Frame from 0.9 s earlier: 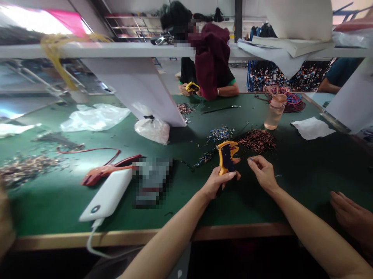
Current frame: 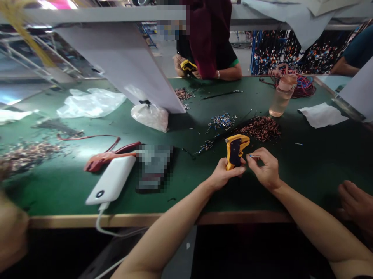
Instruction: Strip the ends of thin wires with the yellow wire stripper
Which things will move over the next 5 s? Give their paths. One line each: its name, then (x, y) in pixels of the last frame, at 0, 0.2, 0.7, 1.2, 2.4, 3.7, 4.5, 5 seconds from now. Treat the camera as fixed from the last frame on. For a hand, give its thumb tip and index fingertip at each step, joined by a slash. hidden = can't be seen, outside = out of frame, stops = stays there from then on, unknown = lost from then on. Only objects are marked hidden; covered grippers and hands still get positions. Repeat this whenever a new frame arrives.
thin black wire: (262, 156) (261, 158) (273, 146) (267, 146) (260, 149) (255, 158) stops
left hand: (248, 170)/(244, 166) (249, 168)/(241, 168) (240, 175)/(248, 164) (245, 178)/(251, 169) (241, 165)/(245, 153) (251, 171)/(237, 174) (249, 173)/(245, 166) (249, 167)/(240, 169)
right hand: (248, 156)/(247, 160) (248, 156)/(248, 162) (258, 145)/(258, 150) (256, 146)/(255, 151) (249, 150)/(249, 153) (245, 157)/(242, 161) (245, 155)/(243, 158) (248, 153)/(245, 158)

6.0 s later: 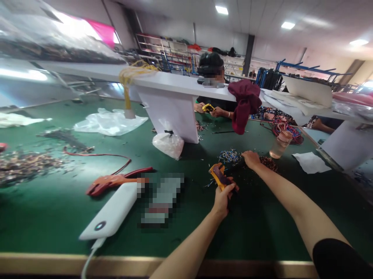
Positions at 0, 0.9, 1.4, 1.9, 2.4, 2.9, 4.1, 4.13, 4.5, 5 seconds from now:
yellow and black wire stripper: (222, 178) (226, 178) (243, 184) (243, 181) (241, 185) (239, 184) (250, 192) (250, 192) (249, 194) (243, 186)
thin black wire: hidden hidden (268, 191) (278, 190) (277, 187) (269, 195) (289, 187) (289, 187) (284, 188) (284, 187)
left hand: (235, 184)/(232, 179) (239, 187)/(236, 181) (251, 202)/(255, 190) (251, 192)/(255, 185) (249, 200)/(252, 192) (250, 196)/(249, 192) (257, 213)/(259, 205) (257, 213)/(259, 205) (259, 213)/(257, 207) (256, 202)/(254, 195)
right hand: (244, 158)/(241, 159) (260, 157)/(258, 157) (259, 190)/(258, 193) (274, 188)/(271, 192) (272, 184)/(270, 187) (259, 195)/(256, 194) (270, 185)/(269, 187) (270, 185)/(269, 187) (270, 186)/(269, 188) (273, 184)/(272, 187)

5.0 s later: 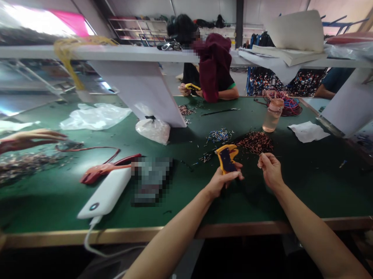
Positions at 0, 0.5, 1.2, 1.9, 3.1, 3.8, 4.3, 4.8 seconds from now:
yellow and black wire stripper: (227, 160) (219, 157) (234, 150) (220, 144) (232, 161) stops
thin black wire: (272, 157) (245, 171) (250, 173) (267, 160) (273, 191) stops
left hand: (240, 174)/(240, 168) (233, 168)/(236, 162) (245, 167)/(249, 162) (235, 165)/(236, 153) (241, 177)/(239, 174) (241, 175)/(230, 185) (241, 181)/(241, 174) (241, 179)/(238, 177)
right hand: (259, 154)/(260, 159) (239, 176)/(239, 178) (241, 176)/(241, 179) (251, 162)/(250, 165) (248, 171)/(244, 171) (248, 175)/(243, 173) stops

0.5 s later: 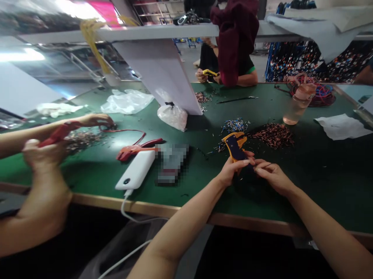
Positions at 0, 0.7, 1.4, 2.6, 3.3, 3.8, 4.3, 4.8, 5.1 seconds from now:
yellow and black wire stripper: (235, 149) (252, 142) (237, 135) (248, 154) (247, 156) (248, 155) (247, 156) (245, 155) (245, 152)
thin black wire: (262, 166) (267, 169) (290, 157) (296, 193) (295, 197) (295, 195) (294, 196) (296, 195) (303, 164)
left hand: (250, 162)/(252, 156) (263, 162)/(267, 157) (252, 159)/(253, 146) (258, 173)/(254, 168) (258, 170)/(245, 179) (257, 177)/(257, 169) (257, 174)/(254, 171) (256, 169)/(246, 175) (252, 174)/(255, 166)
right hand: (256, 171)/(254, 173) (257, 171)/(257, 174) (271, 157)/(268, 161) (266, 167)/(262, 166) (265, 171)/(261, 169) (265, 169)/(263, 170) (263, 170)/(262, 170) (266, 170)/(263, 171) (282, 158)/(278, 162)

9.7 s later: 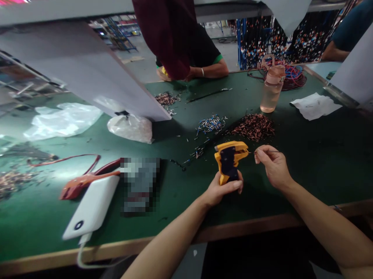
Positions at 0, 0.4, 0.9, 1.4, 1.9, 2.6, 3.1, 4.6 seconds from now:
yellow and black wire stripper: (228, 160) (212, 154) (213, 153) (233, 161) (230, 160) (224, 155) (234, 164) (210, 146)
thin black wire: (270, 151) (271, 157) (271, 163) (276, 166) (273, 169) (270, 152) (272, 149) (250, 172)
left hand: (242, 183)/(240, 185) (229, 179)/(236, 163) (230, 177)/(236, 160) (245, 187)/(246, 169) (244, 181)/(241, 176) (234, 180)/(241, 165) (239, 194)/(249, 177) (229, 165)/(227, 155)
right hand: (254, 151)/(255, 157) (250, 155)/(250, 161) (247, 159)/(245, 164) (250, 159)/(247, 165) (247, 161)/(245, 168) (256, 151)/(255, 158) (258, 148)/(256, 153) (237, 176)/(236, 172)

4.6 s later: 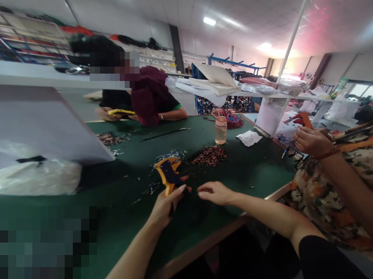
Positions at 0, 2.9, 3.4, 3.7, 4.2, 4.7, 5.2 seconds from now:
yellow and black wire stripper: (170, 174) (162, 175) (164, 177) (169, 180) (169, 177) (151, 175) (144, 174)
thin black wire: (207, 191) (190, 177) hidden hidden hidden hidden (206, 181)
left hand: (188, 186)/(186, 180) (179, 185)/(177, 184) (181, 187)/(182, 180) (183, 192)/(186, 184) (184, 187)/(187, 181) (172, 182)/(171, 178) (164, 182)/(166, 179)
right hand: (196, 196)/(195, 195) (181, 179)/(171, 180) (200, 182)/(197, 172) (201, 181)/(199, 178) (200, 184)/(200, 187) (201, 185)/(199, 184) (202, 185)/(196, 183)

